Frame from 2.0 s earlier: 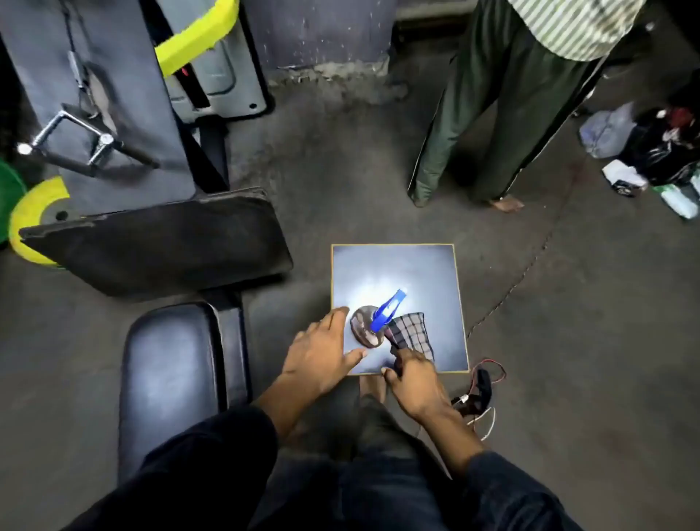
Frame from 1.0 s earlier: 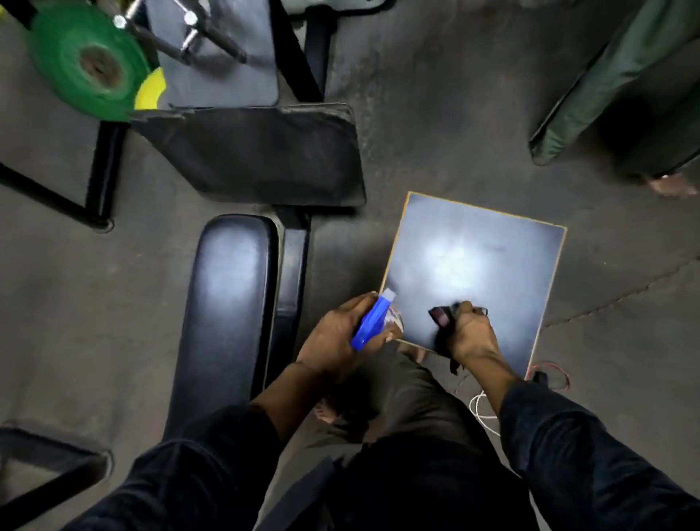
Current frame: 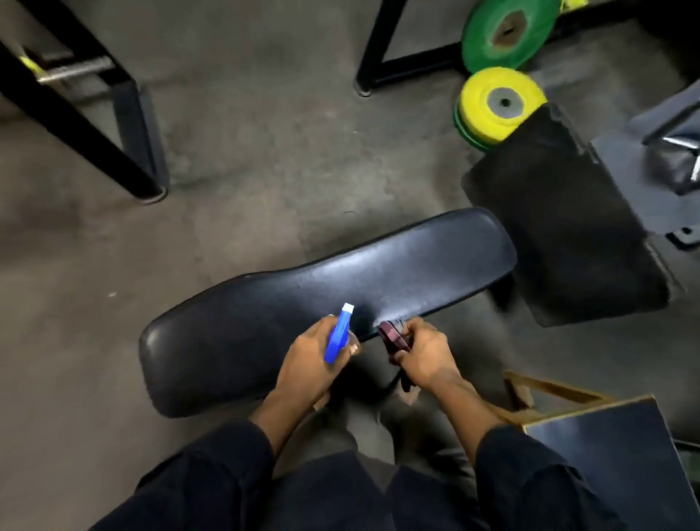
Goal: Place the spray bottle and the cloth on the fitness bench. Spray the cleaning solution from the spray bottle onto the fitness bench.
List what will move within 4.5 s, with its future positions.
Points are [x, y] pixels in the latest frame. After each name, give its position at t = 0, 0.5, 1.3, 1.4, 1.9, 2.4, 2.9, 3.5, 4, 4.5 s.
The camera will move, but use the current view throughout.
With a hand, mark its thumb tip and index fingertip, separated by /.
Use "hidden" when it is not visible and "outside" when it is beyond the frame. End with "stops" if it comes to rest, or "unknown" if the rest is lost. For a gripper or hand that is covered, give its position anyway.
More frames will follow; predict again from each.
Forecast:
clear spray bottle with blue trigger head: [339, 337] [322, 297] [336, 274] [341, 271] [402, 273] [477, 295] [467, 302] [457, 299] [429, 305] [409, 317]
checkered cloth with maroon border: [397, 342] [355, 282] [358, 283] [358, 283] [358, 283] [358, 283] [358, 283] [358, 283] [358, 283] [371, 303]
left hand: [352, 349]/[352, 344] [335, 302]/[325, 286] [339, 287]/[336, 274] [340, 288]/[336, 276] [383, 297]/[388, 285] [426, 283]/[418, 268] [411, 275]/[407, 253] [406, 279]/[404, 253] [406, 277]/[403, 252] [385, 279]/[382, 257]
right hand: [395, 360]/[404, 342] [360, 294]/[365, 280] [366, 277]/[350, 256] [363, 268]/[351, 247] [382, 281]/[389, 253] [476, 260]/[475, 265] [470, 274]/[471, 283] [454, 285]/[455, 296] [425, 291]/[427, 298] [402, 303]/[409, 315]

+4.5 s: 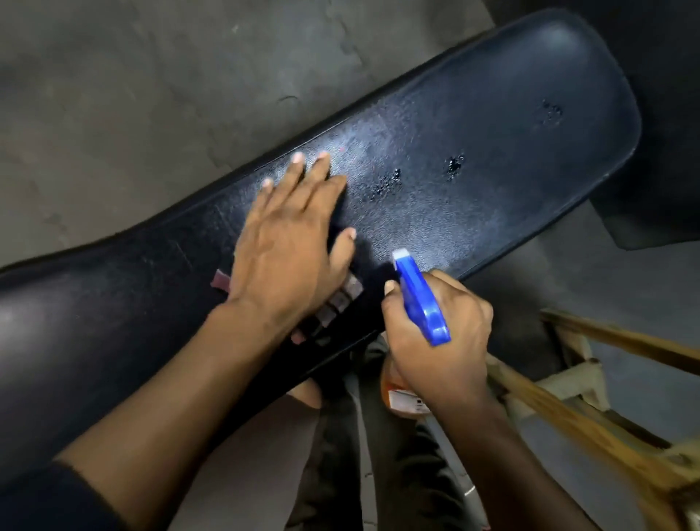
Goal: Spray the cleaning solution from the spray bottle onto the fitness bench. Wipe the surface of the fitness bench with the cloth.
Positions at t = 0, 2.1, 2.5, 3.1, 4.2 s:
clear spray bottle with blue trigger head: [419, 328] hidden hidden hidden [62, 333]
checkered cloth with maroon border: [317, 304] hidden hidden hidden [222, 276]

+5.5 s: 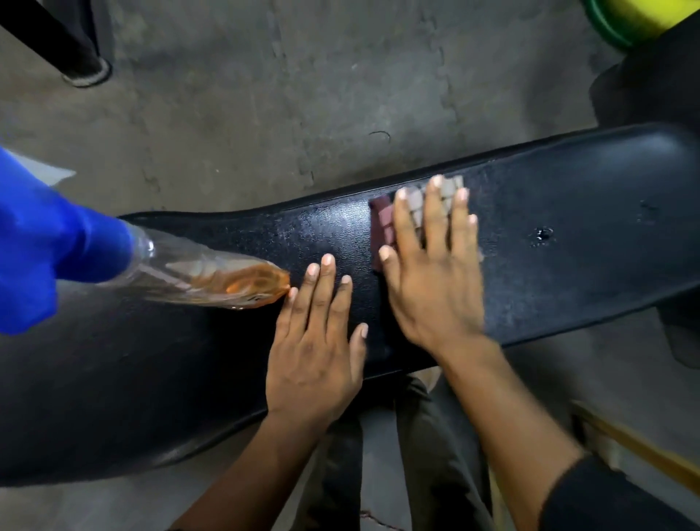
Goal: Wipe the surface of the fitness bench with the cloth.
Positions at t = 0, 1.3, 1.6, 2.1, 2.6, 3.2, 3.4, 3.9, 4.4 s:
checkered cloth with maroon border: [421, 219] [536, 204] [574, 270] [577, 221] [637, 153] [654, 136] [586, 174] [689, 160] [667, 194]
left hand: [356, 321]/[338, 274] [484, 197]/[477, 163] [491, 197]/[481, 166] [491, 201]/[476, 168] [491, 203]/[474, 168] [489, 205]/[470, 170] stops
right hand: [390, 246]/[410, 191] [515, 236]/[530, 182] [565, 310]/[574, 248] [553, 255]/[577, 197] [602, 177]/[634, 128] [620, 157]/[646, 112] [563, 212]/[583, 151] [655, 180]/[689, 135] [649, 220]/[671, 168]

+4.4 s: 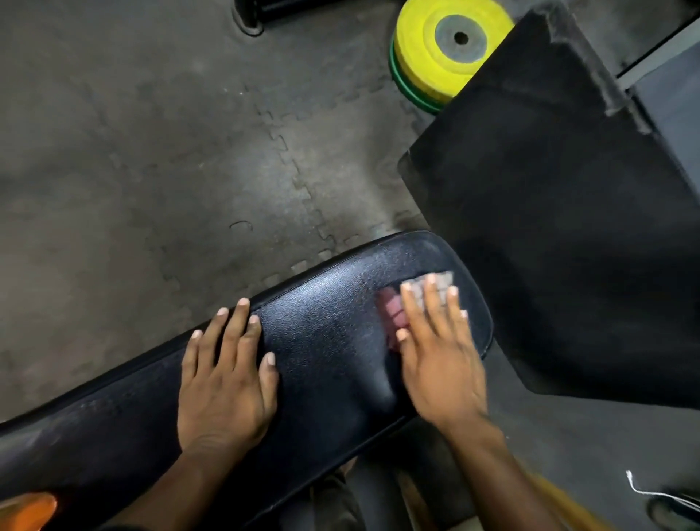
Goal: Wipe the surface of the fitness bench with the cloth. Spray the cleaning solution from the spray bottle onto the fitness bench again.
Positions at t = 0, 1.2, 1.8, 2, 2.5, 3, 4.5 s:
clear spray bottle with blue trigger head: [24, 513] [24, 513] [24, 513] [24, 513] [24, 513] [24, 513] outside
checkered cloth with maroon border: [416, 307] [365, 308] [297, 317] [293, 373] [205, 392] [179, 431] outside
left hand: [265, 355]/[248, 319] [265, 353]/[248, 319] [263, 355]/[249, 319] [261, 364]/[248, 320] outside/[203, 495] outside outside
right hand: [407, 332]/[414, 283] [357, 336]/[362, 286] [294, 340]/[295, 291] [293, 402]/[291, 351] [218, 408]/[213, 354] [209, 449]/[193, 397] outside

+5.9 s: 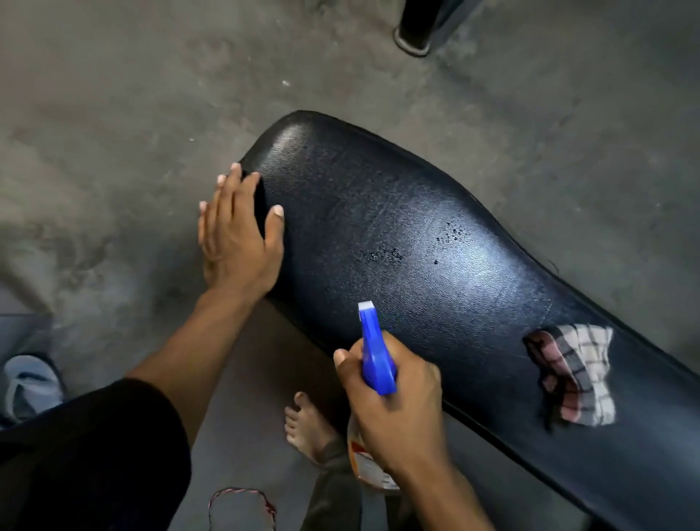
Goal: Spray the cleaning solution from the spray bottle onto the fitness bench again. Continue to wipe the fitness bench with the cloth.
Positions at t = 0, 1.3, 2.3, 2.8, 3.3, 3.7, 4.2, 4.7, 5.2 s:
clear spray bottle with blue trigger head: [375, 394] [377, 388] [593, 459] outside [650, 442] stops
checkered cloth with maroon border: [573, 372] [573, 372] [573, 372] [573, 372] [573, 372] [573, 372] [581, 337] [441, 309] [471, 216]
left hand: [273, 207]/[250, 173] [303, 238]/[288, 199] [618, 388]/[638, 360] [616, 371]/[629, 351] [610, 367]/[625, 348] [601, 346]/[601, 323] [461, 238]/[458, 197] [422, 213]/[423, 181] [411, 193]/[422, 172]
right hand: [342, 351]/[367, 377] [348, 336]/[362, 350] unknown

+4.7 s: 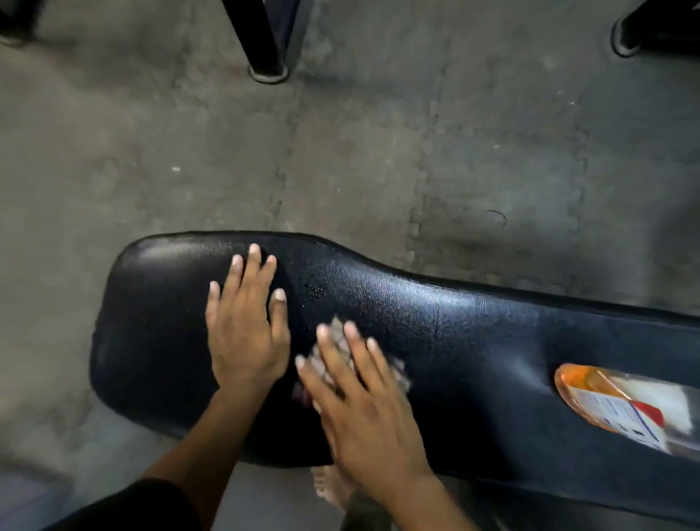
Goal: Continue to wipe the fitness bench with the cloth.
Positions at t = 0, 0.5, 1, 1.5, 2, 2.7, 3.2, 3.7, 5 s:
checkered cloth with maroon border: [345, 363] [331, 268] [336, 334] [284, 396] [234, 325] [222, 364] [179, 255] [197, 274] [231, 309]
left hand: [275, 290]/[267, 255] [249, 283]/[257, 252] [162, 309]/[167, 271] [153, 306]/[161, 270] [129, 305]/[112, 268] [105, 307]/[119, 266] [109, 303]/[97, 270] [97, 302]/[98, 274] [100, 302]/[109, 277]
right hand: [327, 400]/[308, 352] [297, 285]/[310, 244] [289, 360]/[305, 318] [243, 432]/[242, 387] [195, 359]/[189, 314] [184, 404]/[169, 364] [141, 289]/[138, 248] [152, 305]/[153, 265] [175, 345]/[194, 298]

